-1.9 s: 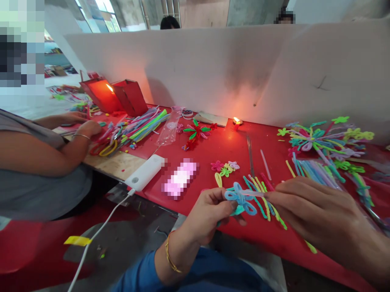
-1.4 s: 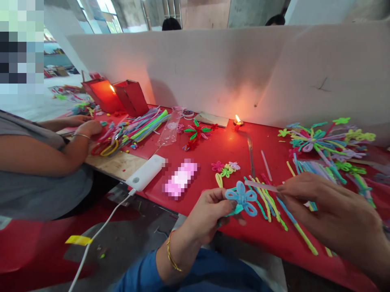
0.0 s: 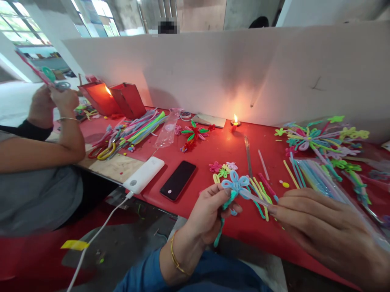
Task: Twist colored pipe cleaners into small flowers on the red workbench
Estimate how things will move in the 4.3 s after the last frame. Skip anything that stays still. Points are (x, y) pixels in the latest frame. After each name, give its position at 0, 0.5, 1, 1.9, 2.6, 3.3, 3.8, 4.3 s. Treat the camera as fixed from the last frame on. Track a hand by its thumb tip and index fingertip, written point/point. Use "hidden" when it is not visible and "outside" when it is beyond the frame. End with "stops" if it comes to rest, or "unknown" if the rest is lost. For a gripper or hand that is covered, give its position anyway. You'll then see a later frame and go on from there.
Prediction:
blue pipe-cleaner flower with teal stem: (236, 186) (231, 181) (221, 175) (214, 168) (212, 167) (221, 174) (227, 179) (234, 188)
translucent glue stick: (259, 201) (269, 159) (243, 121) (239, 120) (233, 130) (238, 184) (247, 189) hidden
left hand: (232, 188)/(233, 196) (228, 182)/(228, 190) (217, 174)/(217, 182) (212, 167)/(212, 177) (207, 167)/(208, 174) (218, 176)/(217, 183) (222, 181)/(221, 189) (231, 190)/(228, 198)
right hand: (292, 214)/(274, 221) (286, 164)/(281, 165) (247, 122)/(245, 120) (241, 121)/(241, 120) (238, 132)/(238, 131) (253, 187)/(244, 190) (272, 200)/(261, 206) unknown

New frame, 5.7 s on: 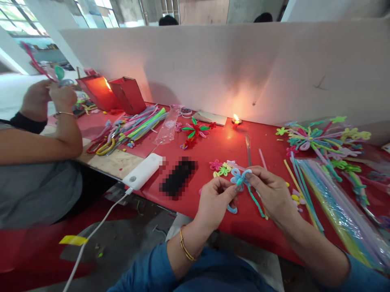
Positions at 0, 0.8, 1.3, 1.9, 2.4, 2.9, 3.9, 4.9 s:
blue pipe-cleaner flower with teal stem: (239, 179) (238, 184) (239, 185) (241, 186) (240, 186) (240, 186) (241, 186) (246, 187)
translucent glue stick: hidden (235, 174) (236, 176) (235, 176) (233, 176) (233, 176) (236, 172) (250, 175)
left hand: (239, 184)/(234, 191) (243, 186)/(242, 188) (242, 189)/(240, 190) (245, 192)/(244, 191) (245, 191)/(244, 194) (244, 190)/(243, 195) (240, 191)/(242, 194) (221, 187)/(223, 183)
right hand: (246, 174)/(245, 181) (244, 179)/(241, 184) (240, 187)/(239, 187) (241, 185)/(241, 188) (241, 187)/(239, 187) (240, 187)/(239, 189) (244, 185)/(240, 183) (256, 182)/(254, 188)

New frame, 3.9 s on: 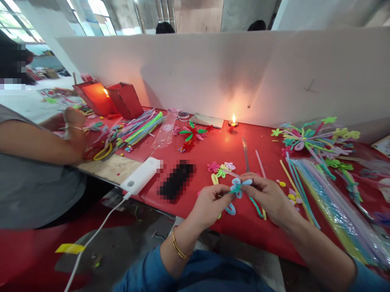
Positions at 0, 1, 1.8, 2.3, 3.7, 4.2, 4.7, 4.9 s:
blue pipe-cleaner flower with teal stem: (239, 187) (244, 188) (207, 167) (224, 175) (216, 176) stops
translucent glue stick: (233, 174) (247, 176) (258, 190) (257, 190) (282, 181) (264, 182) (274, 198) (260, 203)
hot pink pipe-cleaner flower: (213, 167) (213, 167) (213, 167) (213, 167) (219, 158) (227, 181) (234, 182) (237, 182)
twisted yellow pipe-cleaner stem: hidden hidden (258, 196) (258, 196) (258, 196) (263, 195) (261, 217) (250, 224)
left hand: (237, 192)/(239, 195) (219, 189)/(221, 185) (201, 184)/(202, 181) (211, 193)/(213, 188) (218, 161)/(218, 165) (226, 181)/(225, 184) (233, 185)/(233, 187) (235, 185)/(237, 187)
right hand: (241, 186)/(237, 184) (252, 183)/(251, 189) (272, 201)/(269, 197) (272, 202)/(268, 198) (271, 181)/(273, 189) (262, 185)/(265, 192) (254, 196)/(258, 206) (242, 203)/(248, 215)

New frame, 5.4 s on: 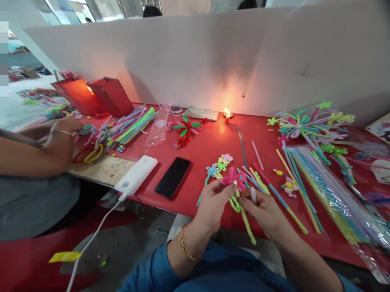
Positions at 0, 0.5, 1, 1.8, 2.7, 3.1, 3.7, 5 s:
translucent glue stick: (253, 195) (262, 187) (268, 184) (264, 188) (260, 183) (253, 171) (238, 116) (231, 113)
hot pink pipe-cleaner flower: (235, 179) (243, 188) (245, 188) (243, 188) (238, 185) (235, 179) (215, 167) (210, 166)
twisted yellow pipe-cleaner stem: (245, 216) (236, 227) (229, 219) (225, 219) (223, 216) (219, 202) (205, 185) (199, 180)
left hand: (239, 184)/(237, 184) (250, 194)/(249, 197) (248, 195)/(243, 194) (245, 191)/(239, 198) (242, 187)/(237, 195) (233, 182)/(230, 189) (211, 170)/(211, 175) (206, 167)/(207, 174)
right hand: (237, 197)/(244, 207) (243, 192)/(243, 195) (245, 188)/(245, 190) (245, 191)/(244, 196) (242, 185)/(241, 192) (242, 174)/(238, 178) (241, 118)/(240, 117) (232, 114)/(233, 115)

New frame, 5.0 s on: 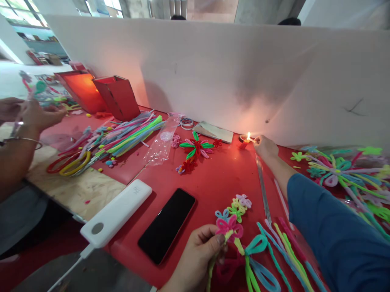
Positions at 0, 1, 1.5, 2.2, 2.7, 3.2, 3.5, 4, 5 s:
translucent glue stick: (253, 140) (292, 268) outside outside hidden hidden hidden outside hidden
hot pink pipe-cleaner flower: (230, 228) (256, 273) outside outside outside outside outside outside outside
twisted yellow pipe-cleaner stem: (214, 260) outside hidden hidden hidden hidden outside hidden outside
left hand: (227, 235)/(225, 242) (245, 284)/(246, 291) outside outside outside outside outside outside outside
right hand: (255, 142)/(255, 142) (310, 280)/(303, 274) outside unknown

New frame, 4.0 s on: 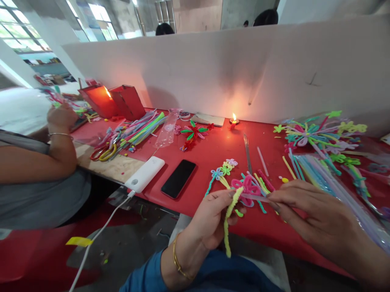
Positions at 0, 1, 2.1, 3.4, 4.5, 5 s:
translucent glue stick: (257, 198) (261, 197) (256, 191) (239, 120) (236, 167) (243, 185)
hot pink pipe-cleaner flower: (245, 190) (244, 188) (240, 184) (212, 162) (226, 174) (230, 188)
twisted yellow pipe-cleaner stem: (227, 219) (227, 214) (226, 211) (206, 179) (221, 192) (229, 209)
left hand: (239, 193)/(244, 200) (242, 193)/(245, 203) (236, 189)/(234, 195) (212, 166)/(213, 174) (226, 179)/(225, 184) (235, 195)/(234, 195)
right hand: (274, 200)/(268, 201) (280, 202)/(272, 203) (268, 183)/(271, 199) (241, 120)/(240, 120) (251, 164)/(244, 165) (264, 184)/(254, 185)

